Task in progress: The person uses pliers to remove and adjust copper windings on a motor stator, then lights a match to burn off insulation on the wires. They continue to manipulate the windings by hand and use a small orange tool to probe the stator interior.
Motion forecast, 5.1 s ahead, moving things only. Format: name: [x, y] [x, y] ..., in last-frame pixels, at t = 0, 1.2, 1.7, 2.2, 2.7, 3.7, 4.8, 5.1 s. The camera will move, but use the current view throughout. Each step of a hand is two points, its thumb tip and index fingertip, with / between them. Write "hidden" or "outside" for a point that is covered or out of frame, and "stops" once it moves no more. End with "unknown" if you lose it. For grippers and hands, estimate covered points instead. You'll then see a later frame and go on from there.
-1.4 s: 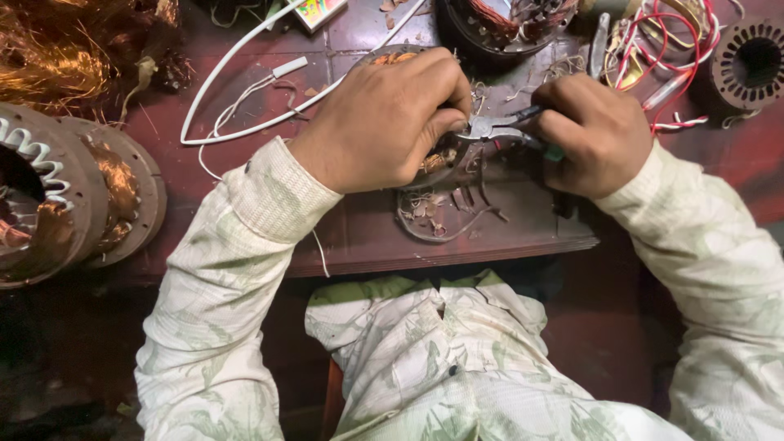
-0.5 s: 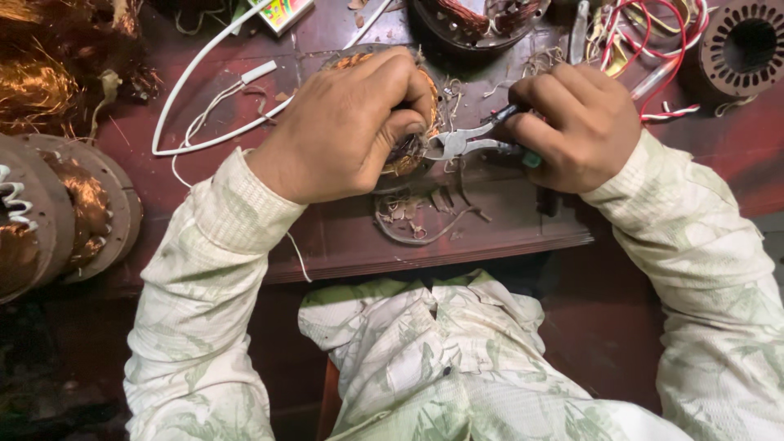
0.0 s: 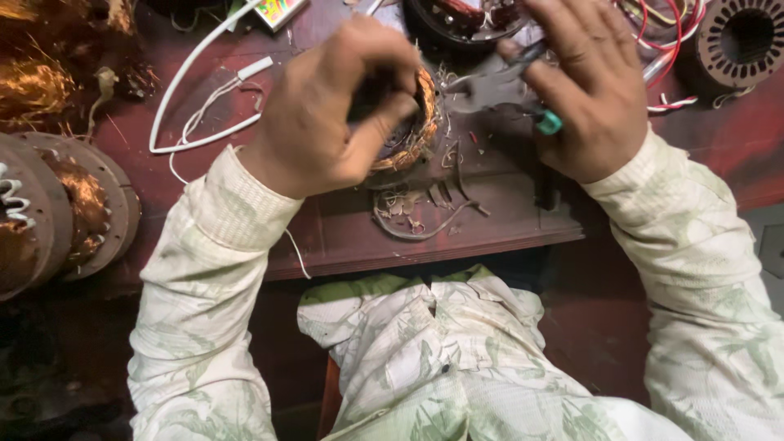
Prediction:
pliers with green and black handles: [512, 89] [523, 58] [525, 67] [497, 90] [498, 91] hidden [501, 95] [501, 95]
left hand: [410, 102]/[407, 73] [373, 182]/[381, 151] [407, 179]/[384, 151] [441, 170]/[417, 136] [439, 168]/[418, 127] [393, 129]/[378, 80] [377, 125]/[355, 59] [395, 136]/[401, 88]
right hand: [517, 104]/[520, 62] [559, 106]/[554, 82] [572, 108]/[556, 51] [531, 109]/[522, 96] [511, 120]/[512, 88] [455, 133]/[451, 113] [416, 160]/[408, 135] [469, 111]/[478, 103]

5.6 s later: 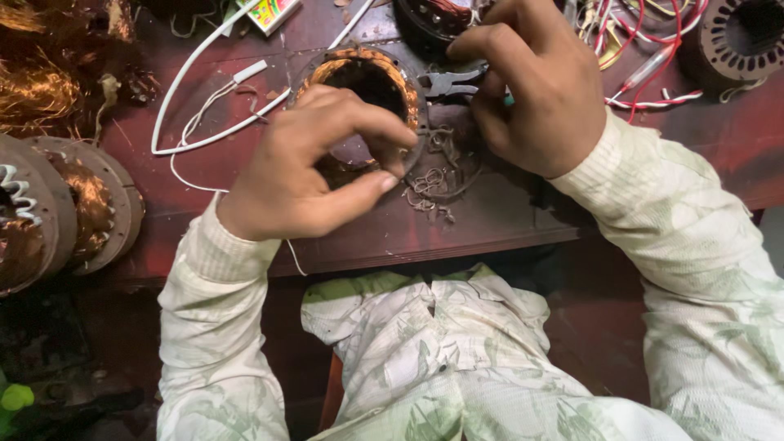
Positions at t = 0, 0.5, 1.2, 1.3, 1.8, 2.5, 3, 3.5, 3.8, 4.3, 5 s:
left hand: [378, 181]/[397, 146] [384, 135]/[392, 97] [402, 144]/[387, 137] [396, 154]/[371, 154] [355, 133]/[248, 1] [377, 110]/[372, 63] [404, 172]/[387, 131] [429, 160]/[393, 166] [413, 205]/[372, 157] [405, 219]/[387, 148] [424, 205]/[397, 139]
right hand: [493, 85]/[462, 52] [481, 88]/[447, 63] [470, 91]/[445, 76] [465, 93]/[446, 81] [417, 157]/[416, 104] [420, 153]/[427, 132] [433, 126]/[434, 99] [435, 143]/[438, 117] [436, 165]/[440, 148] [434, 146]/[443, 127] [438, 133]/[441, 113]

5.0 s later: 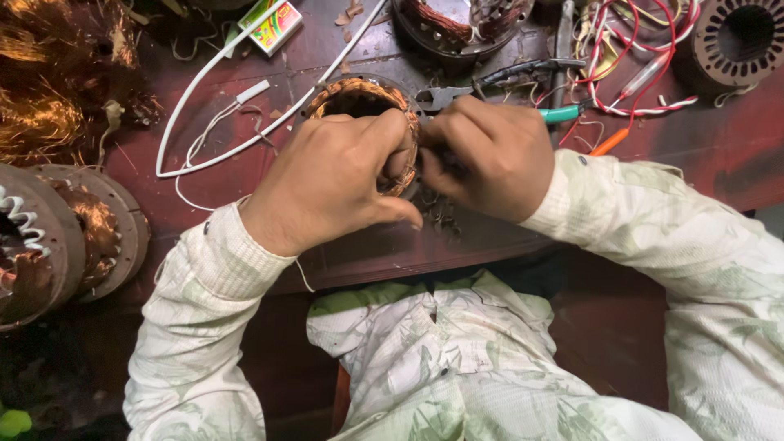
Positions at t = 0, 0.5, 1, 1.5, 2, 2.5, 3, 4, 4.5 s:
short curved grey wire sleeve: hidden hidden hidden [449, 193] [442, 202] [486, 121] hidden hidden hidden
left hand: [420, 223]/[392, 160] [421, 217]/[387, 152] [420, 217]/[381, 162] [421, 217]/[381, 162] [423, 210]/[392, 153] [391, 175]/[410, 142] [387, 176]/[380, 167] [385, 165]/[385, 144] [350, 119]/[276, 21]
right hand: [432, 152]/[434, 133] [438, 163]/[443, 140] [444, 193]/[446, 178] [466, 197]/[474, 176] [449, 222]/[461, 196] [501, 71]/[496, 50] [450, 120]/[447, 106] [423, 179]/[421, 158] [425, 173]/[426, 154]

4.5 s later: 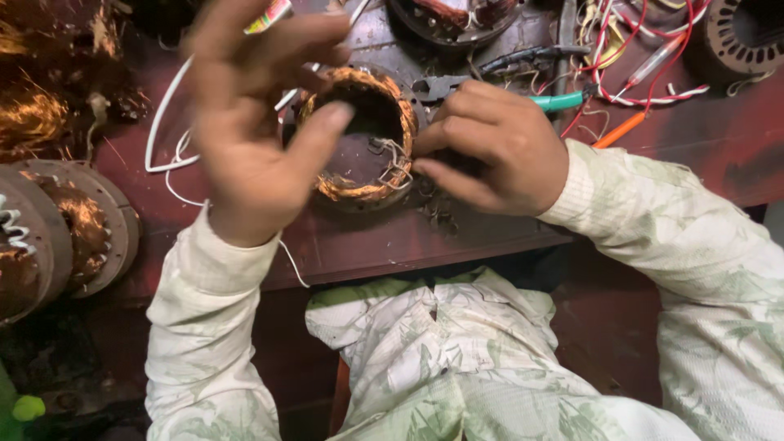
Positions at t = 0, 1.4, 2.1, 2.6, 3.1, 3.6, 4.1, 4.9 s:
motor stator with copper windings: [355, 137] [351, 140] [352, 139] [349, 138] [351, 133] [369, 149] [370, 152] [383, 134]
left hand: [339, 112]/[253, 6] [372, 108]/[348, 64] [372, 101]/[350, 71] [345, 130]/[300, 26] [346, 222]/[308, 40] [352, 239]/[352, 79] [368, 237]/[348, 89] [399, 220]/[327, 80]
right hand: [422, 167]/[422, 147] [416, 203]/[423, 160] outside [448, 106]/[451, 50] [418, 144]/[379, 51] [434, 207]/[389, 44] [445, 214]/[395, 32] [440, 191]/[398, 43]

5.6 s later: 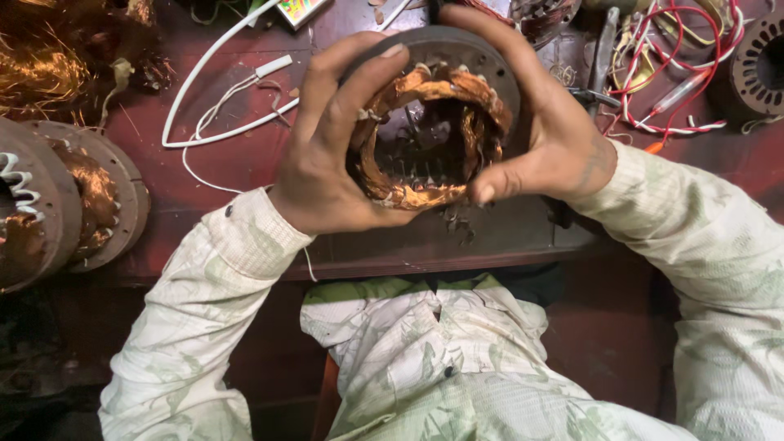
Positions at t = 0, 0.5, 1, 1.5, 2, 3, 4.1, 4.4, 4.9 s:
motor stator with copper windings: [432, 120] [419, 87] [436, 87] [439, 94] [465, 98] [465, 105] [468, 121] [442, 152] [409, 105]
left hand: [430, 204]/[386, 69] [438, 189]/[323, 32] [448, 197]/[349, 23] [449, 188]/[372, 38] [435, 191]/[393, 52] [448, 179]/[409, 67] [379, 157]/[378, 28] [339, 131]/[387, 25] [306, 98]/[330, 21]
right hand: [478, 206]/[457, 12] [449, 189]/[456, 47] [485, 163]/outside [458, 150]/[485, 15] [584, 48]/[487, 20] [561, 53]/[502, 36] [575, 100]/[543, 20] [445, 261]/[461, 230] [458, 173]/[498, 9]

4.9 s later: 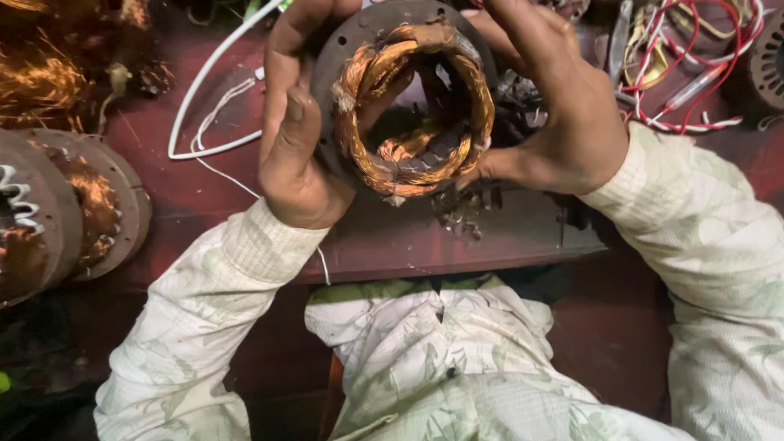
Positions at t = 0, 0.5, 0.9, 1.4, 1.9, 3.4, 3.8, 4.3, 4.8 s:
motor stator with copper windings: [407, 100] [402, 112] [399, 107] [397, 106] [404, 122] [406, 119] [418, 147] stops
pliers with green and black handles: hidden hidden hidden [526, 115] [545, 103] [572, 88] stops
left hand: [295, 98]/[321, 13] [350, 93]/[375, 42] [319, 54]/[365, 31] [305, 53]/[361, 37] [327, 74]/[370, 61] [322, 74]/[376, 54] [339, 103]/[395, 83] [354, 98]/[408, 95] [359, 87]/[400, 89]
right hand: [460, 169]/outside [460, 134]/[464, 33] [468, 140]/[447, 23] [506, 144]/[508, 101] [479, 170]/[504, 107] [475, 177]/[474, 25] [478, 196]/[436, 78] [480, 195]/[430, 99] [463, 201]/[421, 115]

